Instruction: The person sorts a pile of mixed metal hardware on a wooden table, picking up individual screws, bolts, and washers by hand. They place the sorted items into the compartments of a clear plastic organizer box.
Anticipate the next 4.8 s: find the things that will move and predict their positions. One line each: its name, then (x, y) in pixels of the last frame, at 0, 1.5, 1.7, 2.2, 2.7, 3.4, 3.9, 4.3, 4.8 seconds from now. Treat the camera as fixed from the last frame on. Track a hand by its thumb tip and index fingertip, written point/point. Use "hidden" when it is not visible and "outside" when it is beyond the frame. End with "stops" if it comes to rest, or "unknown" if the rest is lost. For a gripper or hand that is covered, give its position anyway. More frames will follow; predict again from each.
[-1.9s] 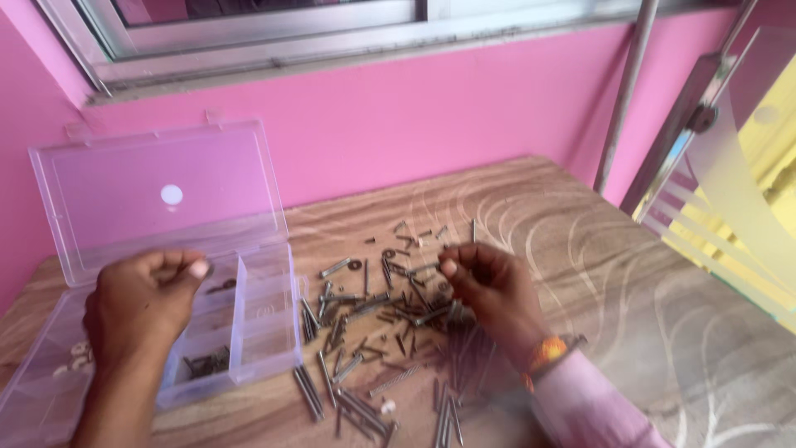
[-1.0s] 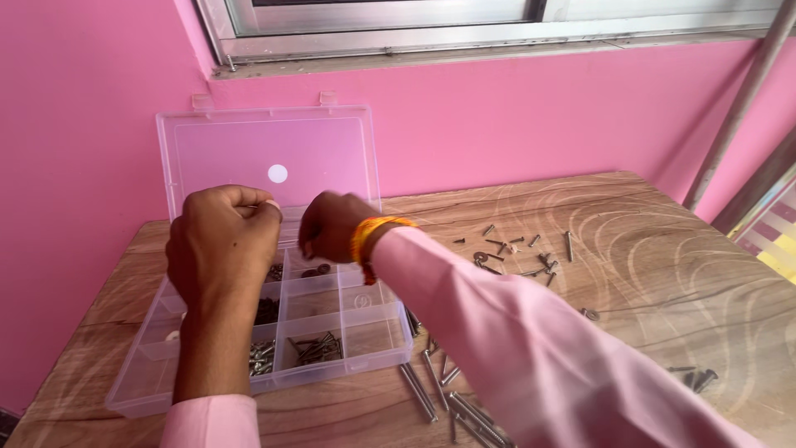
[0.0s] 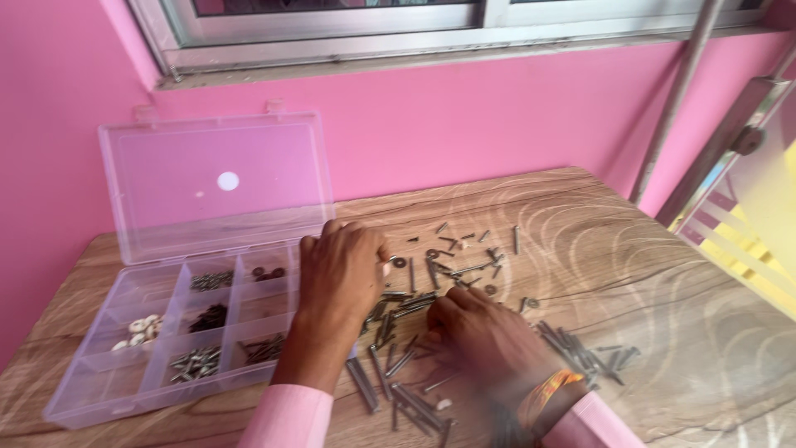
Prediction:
left hand: (377, 266)/(381, 265) (449, 278)/(451, 267) (442, 275)/(448, 268) (426, 260)/(448, 263) (427, 261)/(449, 266) (433, 259)/(451, 268) (451, 268)/(446, 266) (191, 274)/(183, 271) (171, 282)/(175, 273)
right hand: (440, 334)/(438, 323) (512, 262)/(495, 256) (521, 252)/(489, 263) (545, 239)/(491, 255) (548, 239)/(492, 255) (548, 238)/(488, 255) (501, 269)/(493, 258) (481, 275)/(476, 268) (208, 260)/(207, 254)

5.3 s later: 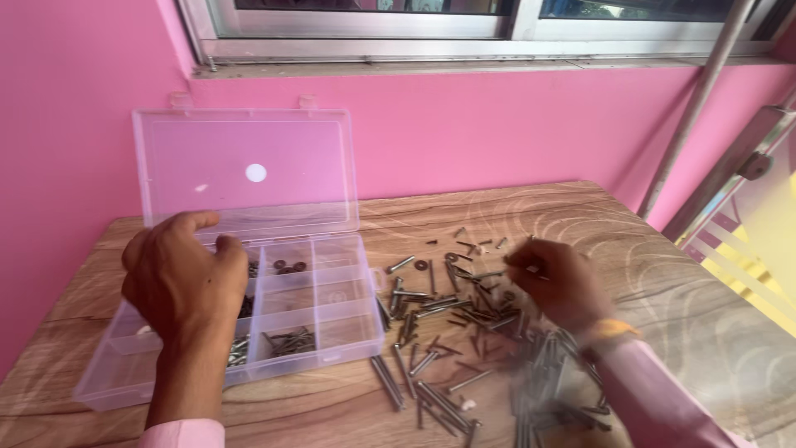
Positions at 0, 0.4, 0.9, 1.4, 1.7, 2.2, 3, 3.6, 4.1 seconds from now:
left hand: (227, 246)/(213, 227) (440, 252)/(436, 226) (500, 313)/(500, 300) (519, 310)/(509, 301) (506, 304)/(498, 297) (481, 276)/(474, 271) (466, 267)/(468, 260) (443, 256)/(462, 260) (444, 257)/(464, 261)
right hand: (509, 270)/(507, 260) (520, 287)/(516, 283) (523, 294)/(524, 288) (544, 269)/(547, 267) (541, 267)/(542, 263) (517, 267)/(512, 260) (535, 257)/(505, 256) (557, 246)/(511, 255) (559, 246)/(511, 254)

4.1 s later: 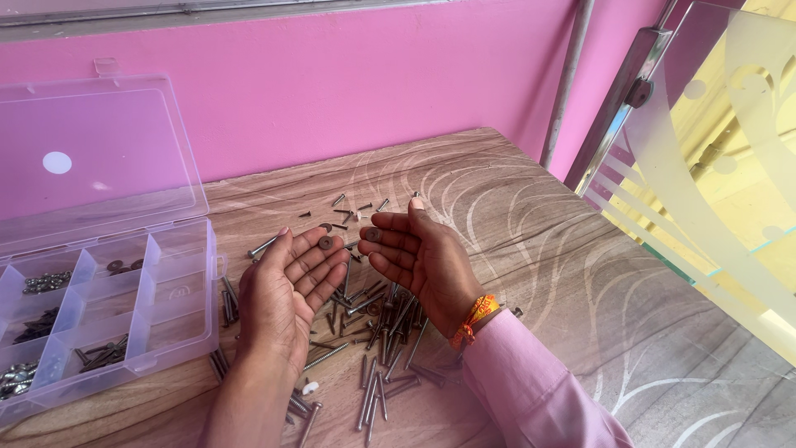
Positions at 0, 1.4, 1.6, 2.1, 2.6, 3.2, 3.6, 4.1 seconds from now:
rusty flat washer: (326, 243) (120, 265) hidden hidden hidden hidden hidden hidden
dark flat washer: (373, 234) (371, 240) (371, 249) (131, 243) hidden hidden hidden hidden
left hand: (284, 233)/(322, 234) (103, 258)/(107, 255) (61, 239)/(68, 219) outside outside (174, 306)/(175, 283) (223, 307)/(224, 281) (328, 291)/(338, 282)
right hand: (417, 204)/(376, 219) (378, 245)/(378, 235) (378, 252)/(377, 241) (134, 240)/(130, 238) (327, 210)/(331, 198) (361, 295)/(360, 294) (380, 260)/(384, 261) (412, 223)/(403, 213)

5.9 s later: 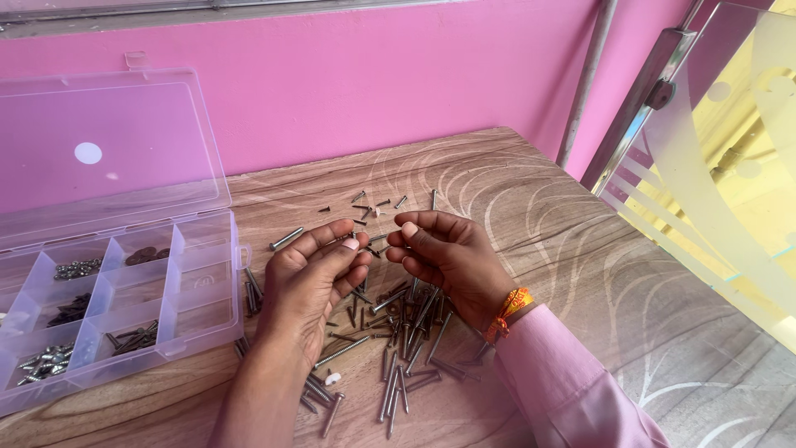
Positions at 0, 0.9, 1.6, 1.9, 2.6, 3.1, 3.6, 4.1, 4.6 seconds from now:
short silver screw: (353, 234) (358, 244) (357, 243) (362, 243) (372, 240) (373, 236) hidden hidden hidden
short silver screw: hidden (404, 237) (401, 237) (401, 234) (395, 239) (397, 232) (392, 240) (314, 265) (206, 300)
left hand: (352, 248)/(352, 228) (309, 219)/(354, 229) (328, 230)/(352, 230) (366, 255)/(361, 235) (380, 254)/(369, 239) (378, 252)/(370, 239) (195, 280)/(188, 268) (164, 337)/(158, 334) (381, 440)/(364, 426)
right hand: (410, 227)/(397, 222) (449, 196)/(399, 221) (444, 199)/(397, 222) (402, 243)/(395, 225) (392, 255)/(394, 240) (392, 244)/(396, 234) (399, 246)/(402, 234) (401, 248)/(404, 242) (223, 304)/(222, 297)

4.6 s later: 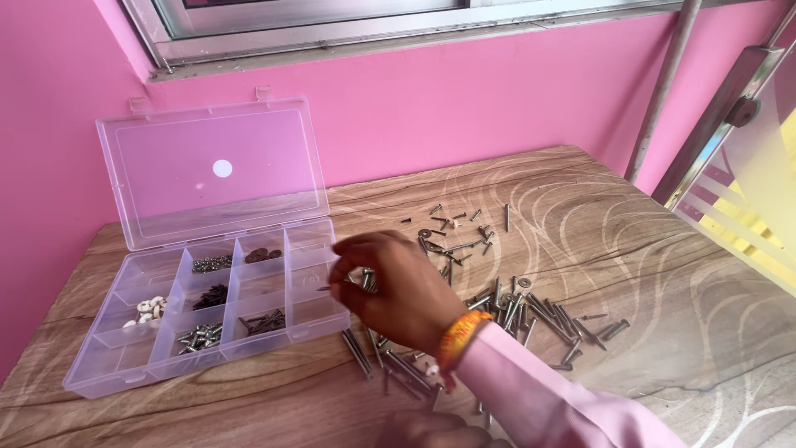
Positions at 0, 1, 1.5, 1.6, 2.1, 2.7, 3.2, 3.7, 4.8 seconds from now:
left hand: (475, 416)/(456, 406) (483, 433)/(466, 423) (492, 436)/(475, 427) (494, 439)/(476, 429) (420, 319)/(413, 293) (448, 307)/(449, 281) (455, 295)/(451, 272) (457, 308)/(457, 282) (437, 303)/(445, 268)
right hand: (339, 292)/(337, 287) (457, 283)/(438, 283) (498, 282)/(464, 276) (491, 293)/(451, 286) (483, 269)/(467, 263) (502, 268)/(495, 258) (492, 268)/(482, 266) (472, 304)/(473, 290) (476, 312)/(467, 298)

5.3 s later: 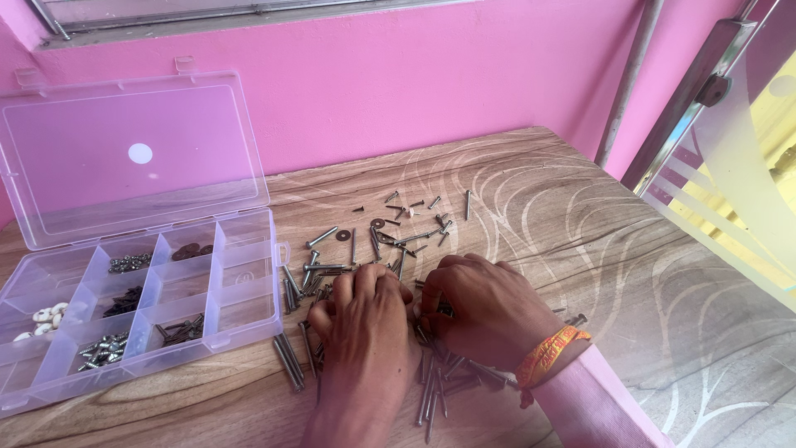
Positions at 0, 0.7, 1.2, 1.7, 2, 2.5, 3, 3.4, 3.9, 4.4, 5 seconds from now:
rusty flat washer: hidden hidden hidden (422, 246) (414, 244) (401, 241) (398, 241) (398, 242) (399, 244) (400, 244) hidden
left hand: (384, 311)/(398, 282) (405, 315)/(402, 291) (417, 277)/(415, 274) (414, 254)/(399, 235) (400, 247)/(399, 237) (389, 246)/(394, 232) (359, 232)/(389, 232) (355, 234)/(389, 232) (358, 235)/(390, 233) (363, 234)/(390, 234) (364, 254)/(372, 236)
right hand: (432, 319)/(428, 304) (442, 249)/(441, 238) (434, 243)/(432, 242) (439, 236)/(440, 222) (448, 231)/(444, 219) (470, 213)/(436, 220) (480, 204)/(435, 218) (481, 204)/(436, 218) (480, 203)/(434, 217) (476, 205)/(434, 219) (434, 247)/(434, 240)

